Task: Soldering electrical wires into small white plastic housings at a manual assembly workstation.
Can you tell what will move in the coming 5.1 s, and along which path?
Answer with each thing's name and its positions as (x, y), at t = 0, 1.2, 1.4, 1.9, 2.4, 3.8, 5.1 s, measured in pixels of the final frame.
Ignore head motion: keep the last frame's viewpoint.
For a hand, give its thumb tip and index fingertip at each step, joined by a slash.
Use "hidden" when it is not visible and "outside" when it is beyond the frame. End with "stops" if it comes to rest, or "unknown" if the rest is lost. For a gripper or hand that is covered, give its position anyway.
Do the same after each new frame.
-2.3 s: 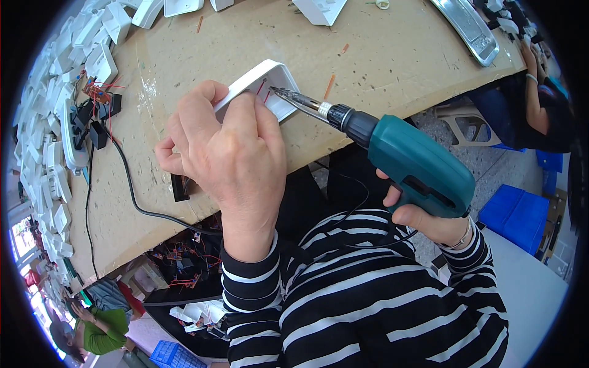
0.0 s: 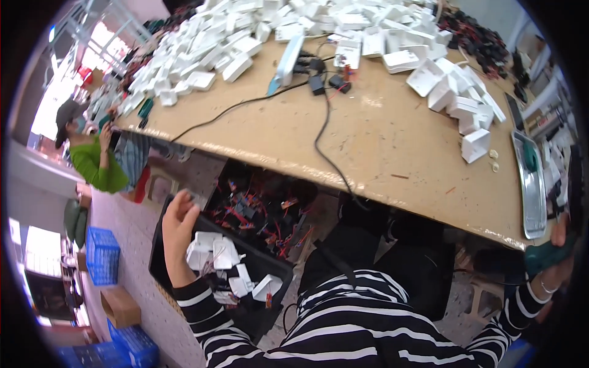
teal soldering gun: hidden (535, 243) (535, 248) (533, 245) (529, 247) (496, 211) (488, 209)
white plastic housing: (424, 79) (423, 79) (421, 80) (430, 173) (427, 162) stops
black module with red wires: (339, 83) (339, 83) (339, 83) (339, 83) (356, 118) (348, 151) (356, 152)
left hand: (199, 209)/(187, 192) (423, 63)/(431, 59) (415, 61)/(420, 59) (429, 160)/(441, 156) (394, 90)/(397, 89) (385, 132)/(388, 129) (416, 200)/(417, 197)

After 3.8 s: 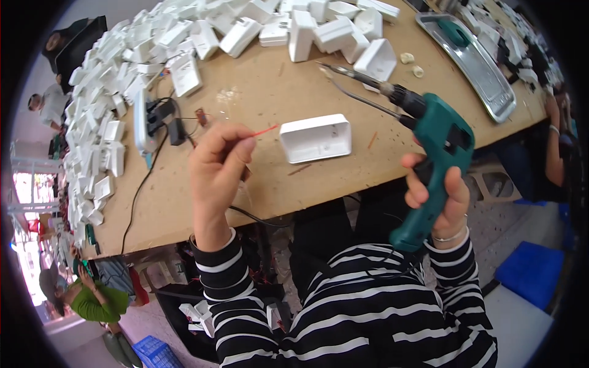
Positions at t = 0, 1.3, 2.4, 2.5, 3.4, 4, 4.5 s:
teal soldering gun: (442, 136) (428, 150) (410, 145) (411, 145) (412, 146) (396, 157) (410, 150)
black module with red wires: (243, 171) (260, 174) (269, 181) (269, 181) (264, 181) (272, 182) (247, 177)
left hand: (248, 143)/(248, 138) (325, 196)/(323, 192) (338, 189)/(337, 186) (338, 189)/(338, 185) (333, 188)/(329, 187) (341, 198)/(342, 193) (314, 166)/(311, 158)
right hand: (459, 167)/(411, 133) (375, 206)/(386, 143) (364, 184)/(373, 147) (364, 182)/(375, 146) (365, 185)/(374, 144) (365, 187)/(374, 156) (376, 188)/(375, 136)

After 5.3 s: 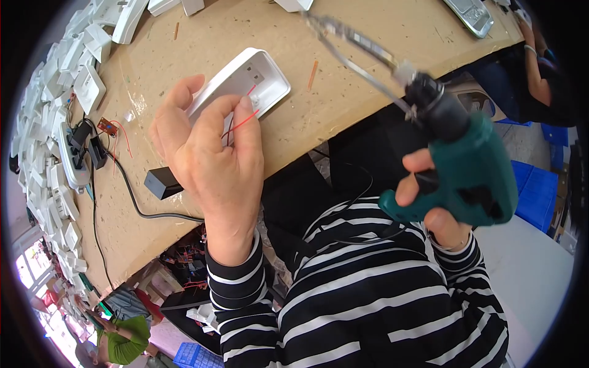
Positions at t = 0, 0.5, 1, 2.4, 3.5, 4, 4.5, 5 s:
teal soldering gun: (467, 170) (426, 184) (419, 170) (412, 146) (412, 149) (413, 150) (432, 165) (461, 173)
left hand: (243, 105)/(235, 100) (241, 99)/(235, 98) (243, 98)/(239, 95) (245, 99)/(242, 98) (245, 99)/(242, 98) (245, 99)/(242, 98) (244, 99)/(242, 98) (261, 123)/(245, 103)
right hand: (431, 217)/(422, 142) (389, 225)/(397, 170) (387, 217)/(384, 160) (385, 199)/(382, 162) (382, 206)/(382, 170) (384, 209)/(383, 168) (398, 229)/(399, 147) (418, 236)/(418, 154)

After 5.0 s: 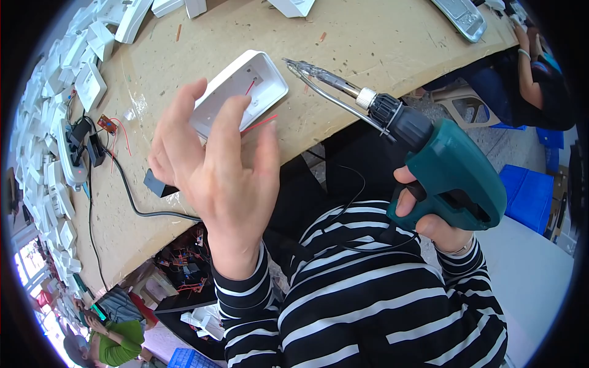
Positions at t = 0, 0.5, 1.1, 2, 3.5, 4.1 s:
teal soldering gun: (453, 172) (448, 176) (421, 170) (442, 178) (407, 157) (399, 148)
black module with red wires: (158, 183) (160, 186) (163, 184) (229, 138) (171, 183) (170, 183)
left hand: (257, 125)/(241, 105) (248, 124)/(247, 112) (236, 98)/(233, 99) (232, 139)/(220, 129) (233, 95)/(234, 94) (232, 95)/(233, 99)
right hand: (412, 235)/(411, 155) (410, 233)/(404, 163) (384, 221)/(392, 156) (396, 231)/(404, 161) (371, 208)/(379, 141) (368, 203)/(375, 130)

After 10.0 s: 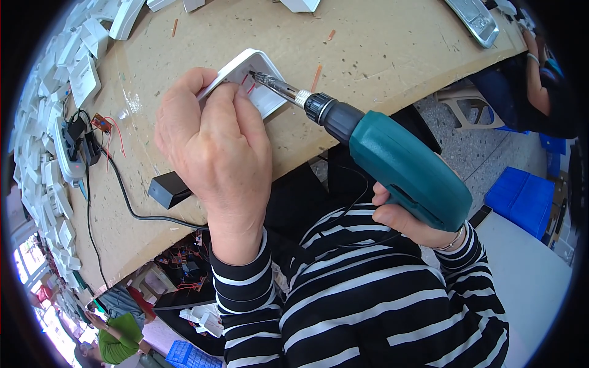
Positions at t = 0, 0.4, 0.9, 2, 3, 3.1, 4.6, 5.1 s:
teal soldering gun: (407, 167) (406, 170) (417, 184) (472, 142) (479, 91) (478, 93) (487, 98) (496, 115)
white plastic housing: (244, 84) (243, 84) (242, 85) (251, 84) (176, 325) (184, 328) hidden hidden
white plastic housing: (84, 81) (84, 81) (84, 81) (84, 81) (84, 81) (84, 81) (232, 80) (220, 89)
black module with red wires: (168, 190) (168, 191) (168, 193) (178, 181) hidden hidden hidden hidden
right hand: (370, 219)/(384, 146) (369, 221)/(383, 149) (373, 234)/(388, 164) (451, 185)/(444, 116) (473, 132)/(445, 79) (469, 132)/(441, 79) (480, 133)/(467, 82) (484, 151)/(474, 96)

